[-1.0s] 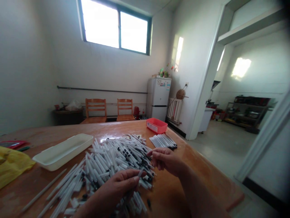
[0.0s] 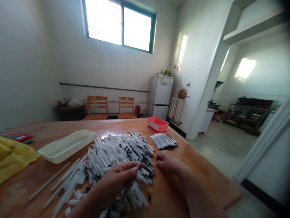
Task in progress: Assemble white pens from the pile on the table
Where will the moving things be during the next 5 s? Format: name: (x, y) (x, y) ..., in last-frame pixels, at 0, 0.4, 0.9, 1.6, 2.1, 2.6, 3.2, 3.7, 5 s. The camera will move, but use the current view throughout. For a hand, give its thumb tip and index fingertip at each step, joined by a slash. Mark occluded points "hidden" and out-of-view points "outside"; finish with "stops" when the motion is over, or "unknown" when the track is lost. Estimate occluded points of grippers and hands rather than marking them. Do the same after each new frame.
white pen barrel: (134, 174) (136, 175) (138, 175) (139, 176) (139, 176) (139, 174) (137, 172) (133, 166) (132, 164)
black pen tip: hidden (151, 154) (146, 164) (145, 165) (144, 164) (143, 164) hidden hidden hidden
left hand: (139, 167)/(143, 167) (142, 169)/(146, 169) (144, 172)/(149, 173) (144, 173)/(150, 175) (145, 172)/(149, 177) (144, 171)/(145, 179) (142, 167)/(144, 172) (129, 156)/(131, 153) (124, 152)/(126, 149)
right hand: (159, 164)/(158, 164) (154, 154)/(154, 153) (149, 162)/(148, 161) (148, 165)/(147, 164) (146, 165)/(146, 165) (144, 163)/(147, 166) (143, 156)/(145, 165) (136, 167)/(138, 171) (137, 165)/(140, 171)

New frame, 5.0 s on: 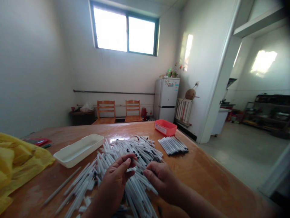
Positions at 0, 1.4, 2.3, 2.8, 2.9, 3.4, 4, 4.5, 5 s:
white pen barrel: (140, 172) (140, 167) (141, 167) (137, 162) (130, 160) (127, 159) stops
black pen tip: hidden hidden hidden (122, 156) (118, 156) stops
left hand: (131, 159)/(134, 155) (132, 159)/(134, 158) (133, 160)/(135, 158) (133, 158)/(135, 158) (129, 157)/(131, 156) (127, 156)/(127, 156) stops
right hand: (146, 173)/(149, 180) (146, 171)/(146, 185) (148, 171)/(147, 179) (154, 162)/(155, 166) (159, 163)/(161, 166) (173, 178)/(167, 175) (167, 195)/(162, 187) (164, 198)/(163, 193) (163, 196)/(164, 192)

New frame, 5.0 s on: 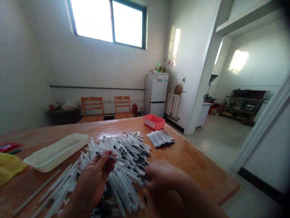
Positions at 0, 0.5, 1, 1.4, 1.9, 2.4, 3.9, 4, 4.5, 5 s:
white pen barrel: (111, 157) (111, 157) (111, 157) (111, 157) (111, 157) (111, 157) (119, 159) stops
black pen tip: (98, 153) (99, 154) (98, 153) (98, 154) (99, 154) (98, 154) (103, 157) (103, 157) (102, 158) (102, 159)
small white pen cap: hidden hidden hidden hidden (145, 164) (136, 161) stops
left hand: (110, 154)/(111, 153) (110, 155)/(111, 154) (110, 153)/(111, 153) (110, 154)/(111, 153) (111, 155)/(112, 154) (109, 155)/(109, 153) (117, 155)/(116, 156) stops
right hand: (149, 187)/(150, 183) (148, 190)/(145, 179) (145, 193)/(143, 180) (146, 190)/(145, 180) (148, 173)/(143, 165) (138, 162)/(141, 157) (134, 164)/(136, 162) stops

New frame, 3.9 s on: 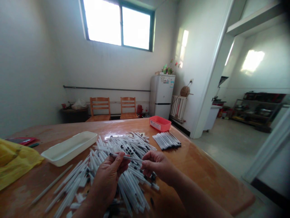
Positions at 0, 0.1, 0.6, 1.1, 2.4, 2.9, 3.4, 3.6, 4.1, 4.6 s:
white pen barrel: (128, 158) (128, 158) (128, 159) (128, 159) (140, 162) (165, 142) (160, 143) (160, 142) (157, 140) (157, 140)
left hand: (125, 154)/(124, 155) (125, 155)/(124, 156) (125, 156)/(124, 157) (126, 156)/(123, 157) (130, 162)/(131, 149) (127, 160)/(124, 148) (126, 159)/(123, 150) stops
right hand: (142, 164)/(144, 162) (142, 163)/(144, 162) (143, 162)/(144, 162) (143, 163)/(144, 163) (141, 164)/(144, 167) (167, 143)/(168, 146) (164, 146)/(166, 149) (165, 146)/(167, 149) (159, 149)/(158, 151) (145, 153)/(145, 152)

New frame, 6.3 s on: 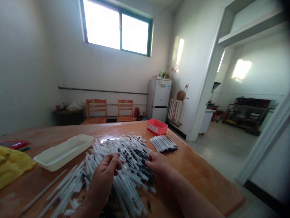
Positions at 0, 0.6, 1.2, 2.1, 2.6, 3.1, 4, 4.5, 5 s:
white pen barrel: (118, 161) (119, 163) (130, 162) (133, 167) (135, 167) (131, 163) (125, 158) stops
thin black ink refill: hidden (151, 149) (150, 148) (149, 154) (143, 158) hidden hidden hidden hidden
left hand: (118, 156)/(121, 156) (125, 160)/(127, 156) (131, 167)/(134, 165) (134, 170)/(138, 170) (136, 171)/(140, 169) (133, 167)/(137, 165) (127, 162)/(129, 157) (127, 163)/(130, 158) (129, 163)/(132, 158)
right hand: (148, 163)/(149, 163) (160, 143)/(159, 148) (165, 140)/(164, 144) (162, 143)/(162, 147) (147, 157)/(142, 159) (152, 154)/(147, 154) (157, 185)/(153, 181) (158, 181)/(152, 179) (151, 176)/(149, 173)

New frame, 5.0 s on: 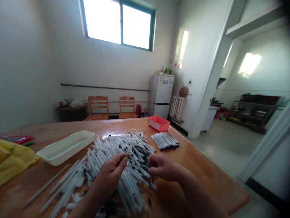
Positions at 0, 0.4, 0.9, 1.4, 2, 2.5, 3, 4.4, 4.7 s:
white pen barrel: (127, 155) (133, 158) (138, 162) (139, 163) (139, 165) (138, 166) stops
black pen tip: hidden (150, 150) (148, 154) (147, 155) (147, 157) (147, 160) (148, 160) (147, 160) hidden
left hand: (129, 159)/(132, 155) (133, 164)/(138, 159) (137, 169)/(141, 168) (138, 169)/(140, 171) (137, 170)/(140, 173) stops
right hand: (152, 173)/(150, 170) (151, 150)/(153, 153) (151, 155)/(151, 153) (150, 157)/(149, 155) (148, 159)/(148, 157) (148, 161)/(148, 161) (149, 152)/(152, 166) (147, 155)/(151, 166) (146, 157)/(152, 168)

